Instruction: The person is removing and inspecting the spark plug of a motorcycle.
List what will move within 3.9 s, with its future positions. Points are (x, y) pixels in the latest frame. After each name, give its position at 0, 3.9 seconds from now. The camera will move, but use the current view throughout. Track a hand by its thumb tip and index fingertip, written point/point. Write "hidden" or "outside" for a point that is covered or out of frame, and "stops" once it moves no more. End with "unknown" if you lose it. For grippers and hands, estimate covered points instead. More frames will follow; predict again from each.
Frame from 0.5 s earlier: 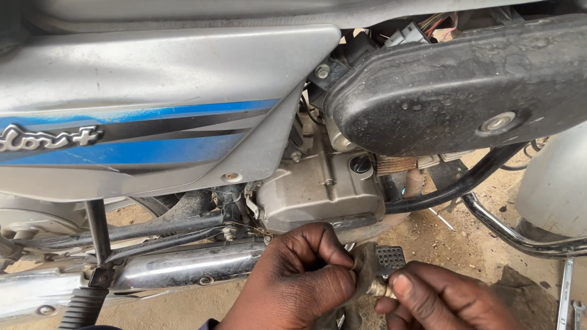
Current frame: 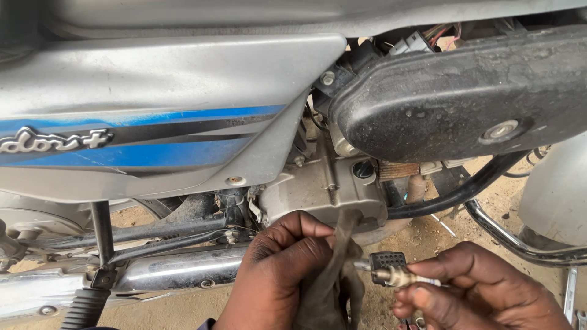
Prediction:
spark plug: (404, 278) (385, 202)
left hand: (328, 246)/(334, 240) (333, 317)/(324, 315)
right hand: (431, 296)/(428, 276) (377, 233)/(385, 218)

